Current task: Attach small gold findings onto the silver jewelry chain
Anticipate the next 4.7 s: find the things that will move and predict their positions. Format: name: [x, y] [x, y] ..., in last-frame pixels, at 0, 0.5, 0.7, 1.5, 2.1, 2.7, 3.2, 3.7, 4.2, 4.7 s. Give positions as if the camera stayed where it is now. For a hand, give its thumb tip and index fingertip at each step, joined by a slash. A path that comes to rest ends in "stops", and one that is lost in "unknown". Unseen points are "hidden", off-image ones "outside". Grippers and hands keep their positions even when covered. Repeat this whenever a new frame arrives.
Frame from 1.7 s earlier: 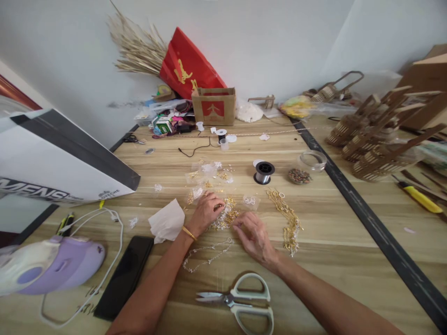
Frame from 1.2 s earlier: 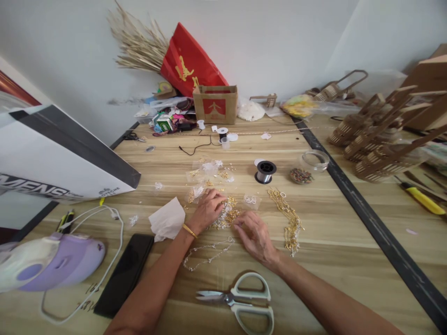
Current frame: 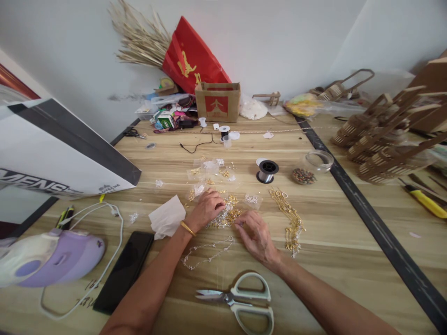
silver beaded jewelry chain: [208, 254] [208, 254] [208, 254] [208, 254] [208, 254] [217, 249] stops
small jewelry finding: hidden hidden hidden hidden [228, 207] [231, 222] stops
left hand: [226, 205]/[224, 210] [225, 205]/[225, 210] [225, 205]/[225, 211] [225, 203]/[225, 209] [231, 209]/[230, 211] [232, 224]/[232, 224] stops

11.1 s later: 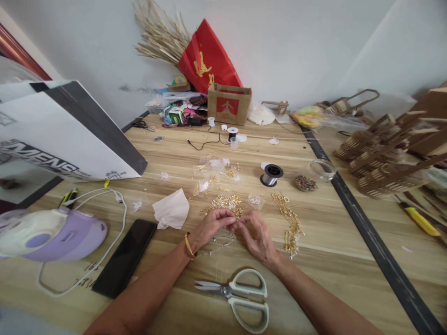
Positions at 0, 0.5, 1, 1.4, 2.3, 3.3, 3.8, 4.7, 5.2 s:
silver beaded jewelry chain: [221, 242] [221, 242] [221, 242] [221, 242] [220, 242] [220, 243] [218, 244] [217, 242] [211, 244]
left hand: [236, 220]/[236, 223] [236, 220]/[236, 223] [237, 220]/[235, 222] [238, 221]/[236, 223] [238, 221]/[235, 223] [235, 217]/[234, 220] [236, 218]/[235, 221] [231, 209]/[233, 211] [228, 202]/[231, 204]
right hand: [240, 224]/[238, 226] [239, 225]/[237, 226] [240, 225]/[238, 226] [240, 225]/[237, 226] [239, 224]/[236, 225] [245, 221]/[241, 215] [238, 224]/[237, 221] [243, 220]/[240, 222] [243, 220]/[241, 223]

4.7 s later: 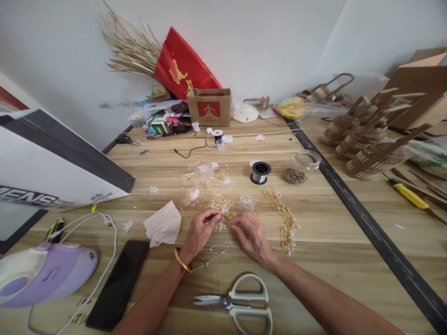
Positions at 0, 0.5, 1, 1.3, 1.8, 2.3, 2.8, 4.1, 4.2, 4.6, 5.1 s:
left hand: [221, 216]/[224, 218] [218, 209]/[222, 210] [219, 204]/[221, 209] [217, 202]/[219, 206] [214, 202]/[217, 205] [214, 203]/[218, 201] [215, 205]/[218, 207] [214, 201]/[218, 196] [214, 201]/[218, 196] [215, 201]/[219, 198] [220, 205]/[223, 208]

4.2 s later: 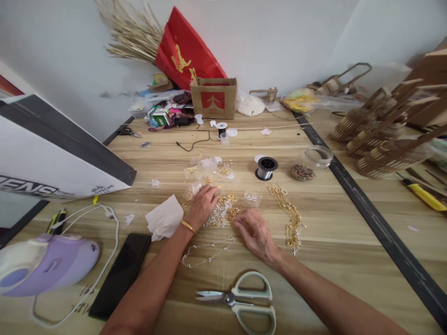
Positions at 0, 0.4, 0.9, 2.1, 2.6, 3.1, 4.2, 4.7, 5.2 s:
small jewelry finding: hidden hidden hidden hidden hidden hidden hidden [225, 203] [227, 221]
left hand: [217, 196]/[221, 191] [218, 197]/[222, 194] [224, 201]/[226, 204] [223, 204]/[224, 208] [225, 204]/[224, 209] [221, 205]/[223, 208] [224, 202]/[224, 206] [227, 206]/[225, 207] [229, 224]/[227, 224]

